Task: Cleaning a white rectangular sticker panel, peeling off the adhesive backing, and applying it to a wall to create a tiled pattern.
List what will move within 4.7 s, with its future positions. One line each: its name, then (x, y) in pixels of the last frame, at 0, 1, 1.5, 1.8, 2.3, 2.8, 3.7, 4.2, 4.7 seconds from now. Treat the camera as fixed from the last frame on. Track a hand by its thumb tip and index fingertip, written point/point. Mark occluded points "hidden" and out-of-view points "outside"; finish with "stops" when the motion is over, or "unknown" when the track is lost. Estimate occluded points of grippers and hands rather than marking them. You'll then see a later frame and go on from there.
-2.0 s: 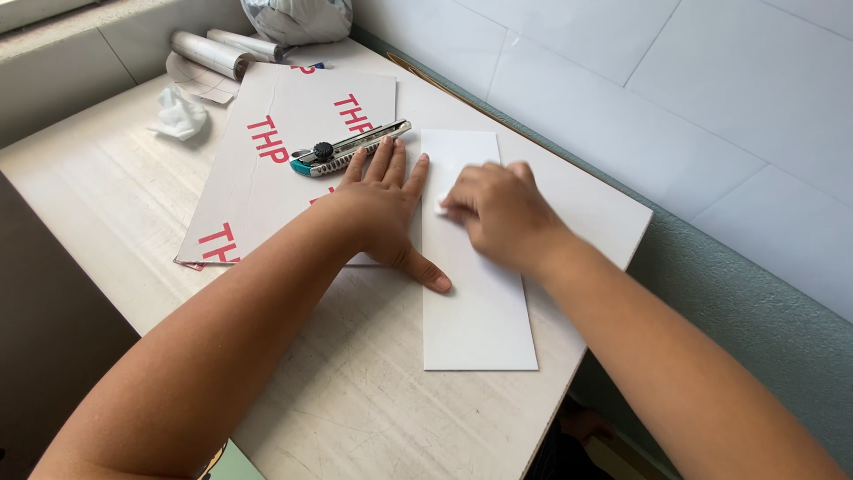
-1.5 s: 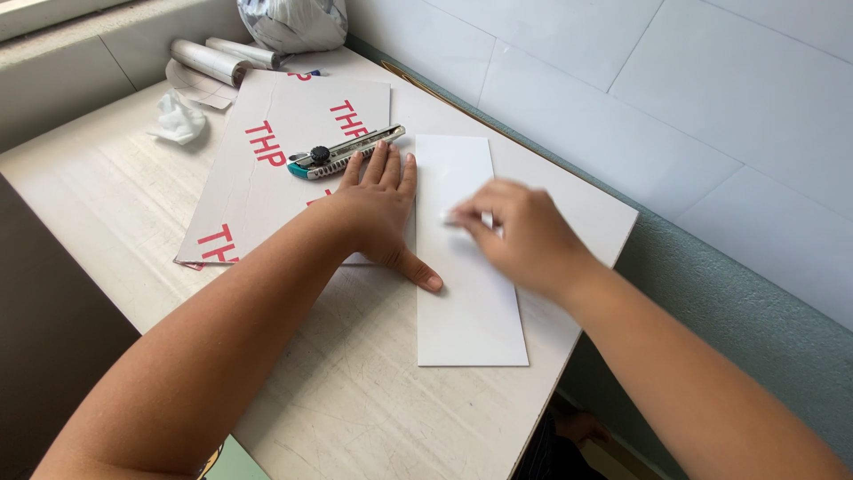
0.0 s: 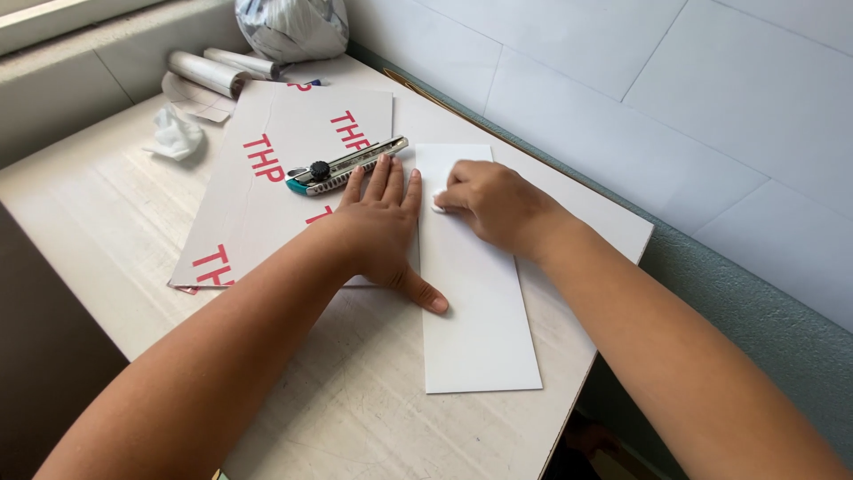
small white cotton wad: (437, 204) (425, 161) (427, 212) (428, 250) (428, 334) (468, 326) (423, 371) (518, 200) (479, 198)
left hand: (455, 320)/(415, 177) (455, 320)/(420, 177) (458, 263)/(417, 177) (446, 207)/(415, 179) (439, 223)/(415, 177) (442, 225)/(417, 169) (443, 226)/(418, 169) (462, 232)/(422, 162) (477, 361)/(445, 204)
right hand: (447, 209)/(448, 211) (435, 164)/(432, 163) (442, 259)/(446, 266) (437, 258)/(437, 263) (442, 342)/(431, 358) (489, 342)/(467, 325) (438, 395)/(417, 388) (529, 202)/(525, 196) (488, 198)/(484, 201)

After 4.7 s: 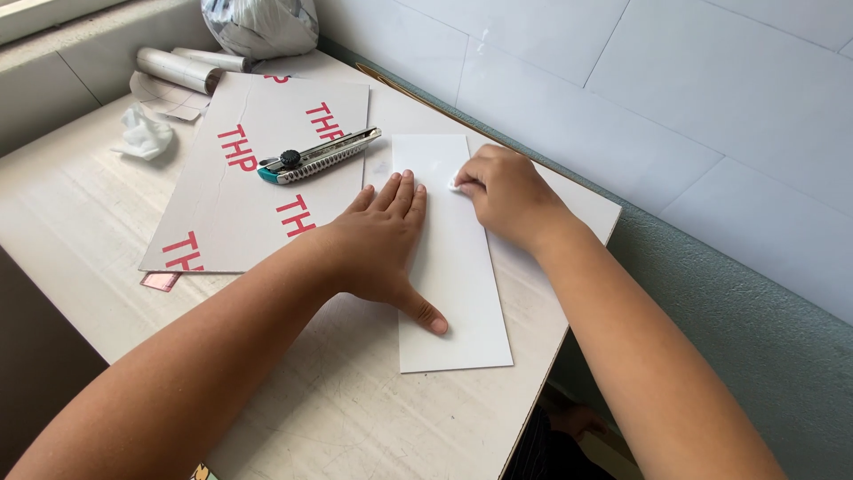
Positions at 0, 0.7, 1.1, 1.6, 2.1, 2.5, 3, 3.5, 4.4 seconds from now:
small white cotton wad: (456, 187) (483, 355) (453, 208) (436, 130) (414, 144) (427, 117) (402, 143) (417, 152) (457, 244)
right hand: (464, 187)/(461, 190) (493, 367)/(483, 369) (460, 210)/(458, 210) (441, 132)/(438, 131) (417, 145)/(415, 139) (433, 123)/(434, 114) (405, 145)/(406, 139) (416, 151)/(423, 147) (459, 243)/(469, 257)

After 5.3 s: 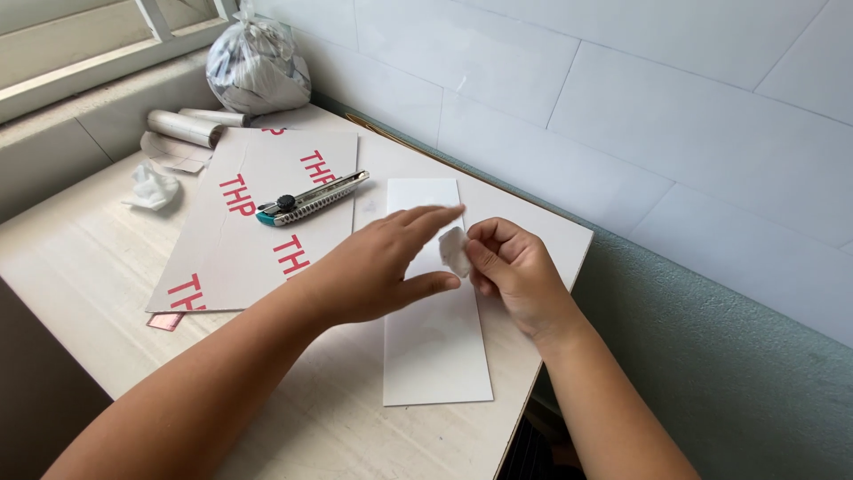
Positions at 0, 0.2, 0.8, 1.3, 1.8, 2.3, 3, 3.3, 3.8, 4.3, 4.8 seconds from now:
white rectangular sticker panel: (429, 271) (429, 271) (440, 276) (487, 289) (700, 226) (845, 339) outside (840, 345) (784, 338) (786, 328) (798, 335)
small white cotton wad: (453, 249) (443, 245) (323, 223) stops
left hand: (458, 282)/(459, 209) (433, 250)/(450, 237) (446, 281)/(448, 254) (509, 324)/(487, 275) (531, 241)/(536, 190) (654, 289)/(666, 291) (681, 319)/(692, 288) (652, 299)/(660, 278) (630, 269)/(634, 275) (594, 250)/(598, 256) (599, 249)/(609, 253)
right hand: (465, 241)/(466, 241) (467, 237)/(466, 237) (462, 299)/(496, 245) (563, 346)/(558, 347) outside outside outside outside outside outside outside

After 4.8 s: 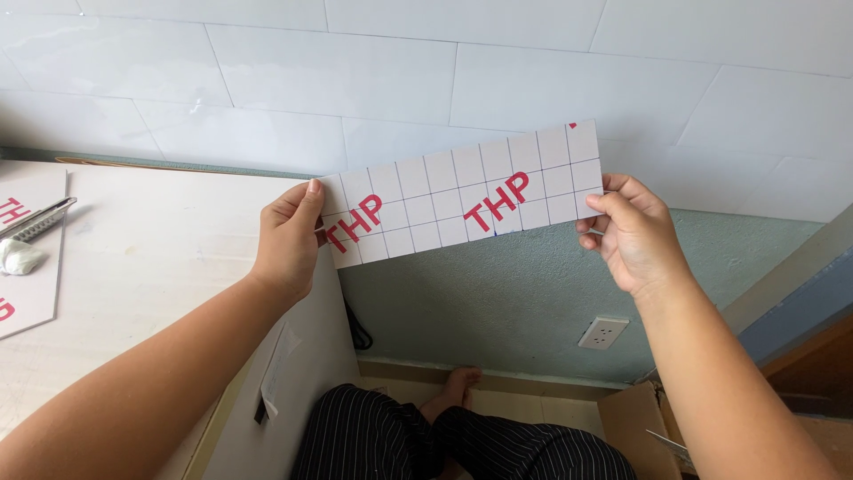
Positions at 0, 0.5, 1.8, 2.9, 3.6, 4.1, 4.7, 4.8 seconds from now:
white rectangular sticker panel: (460, 196) (458, 209) outside outside outside outside outside outside
left hand: (312, 189)/(333, 193) (320, 199)/(339, 193) outside outside outside outside outside outside
right hand: (588, 200)/(588, 187) (612, 170)/(603, 169) outside outside outside outside outside outside

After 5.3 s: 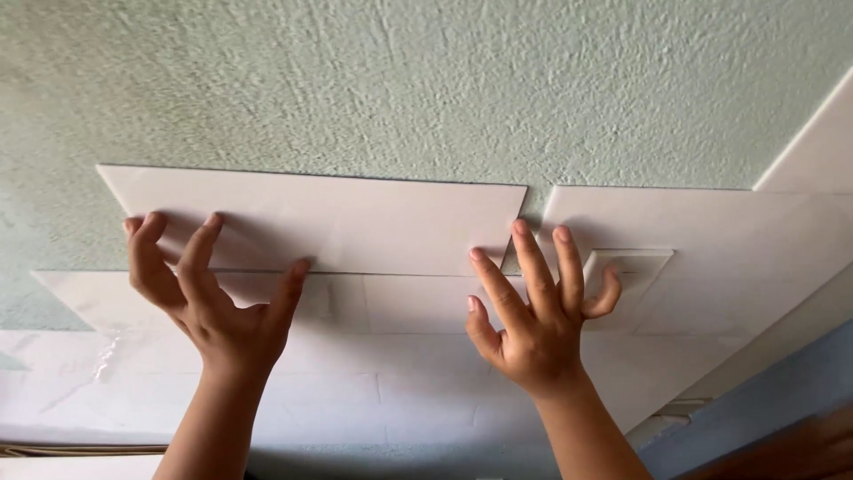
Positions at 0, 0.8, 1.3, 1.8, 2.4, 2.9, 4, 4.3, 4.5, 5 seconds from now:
white rectangular sticker panel: (327, 229) (340, 233) (343, 231) (345, 229) (344, 228) (347, 227) stops
left hand: (307, 260)/(216, 224) (309, 278)/(236, 228) (315, 275)/(244, 223) (312, 272)/(244, 224) (308, 274)/(244, 224) (314, 270)/(263, 225) (368, 265)/(287, 212) stops
right hand: (476, 296)/(475, 255) (496, 293)/(507, 246) (502, 290)/(511, 241) (533, 296)/(536, 257) (528, 293)/(524, 248) (527, 283)/(527, 248) (525, 285)/(524, 248) (527, 289)/(543, 274) (533, 295)/(547, 275) (538, 296)/(517, 275)

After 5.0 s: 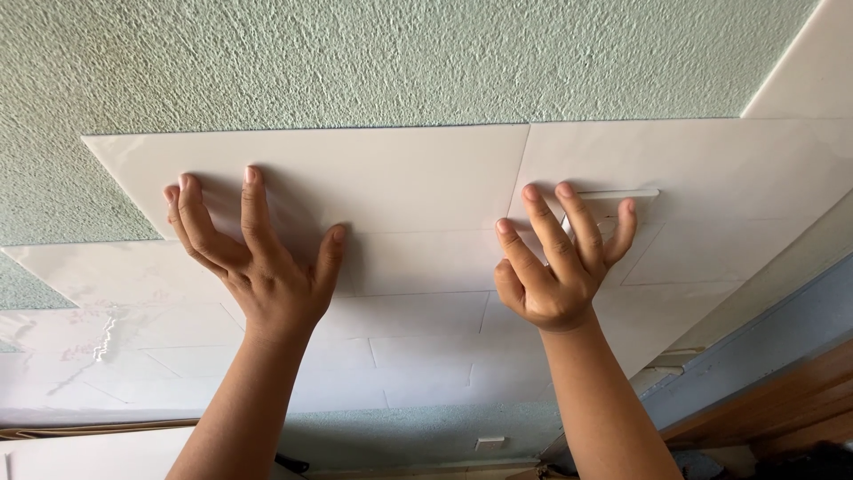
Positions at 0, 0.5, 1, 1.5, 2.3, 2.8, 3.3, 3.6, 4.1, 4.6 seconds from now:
left hand: (343, 226)/(251, 173) (343, 226)/(251, 172) (344, 226)/(251, 173) (343, 229)/(249, 174) (341, 231)/(250, 175) (338, 231)/(249, 177) (337, 230)/(250, 176) (338, 230)/(250, 175) (342, 225)/(247, 172) (322, 238)/(256, 187)
right hand: (520, 250)/(498, 229) (528, 253)/(503, 235) (496, 248)/(498, 195) (506, 222)/(508, 197) (492, 223)/(491, 169) (488, 228)/(489, 171) (491, 228)/(490, 170) (489, 227)/(488, 169) (492, 233)/(481, 201) (486, 241)/(485, 208)

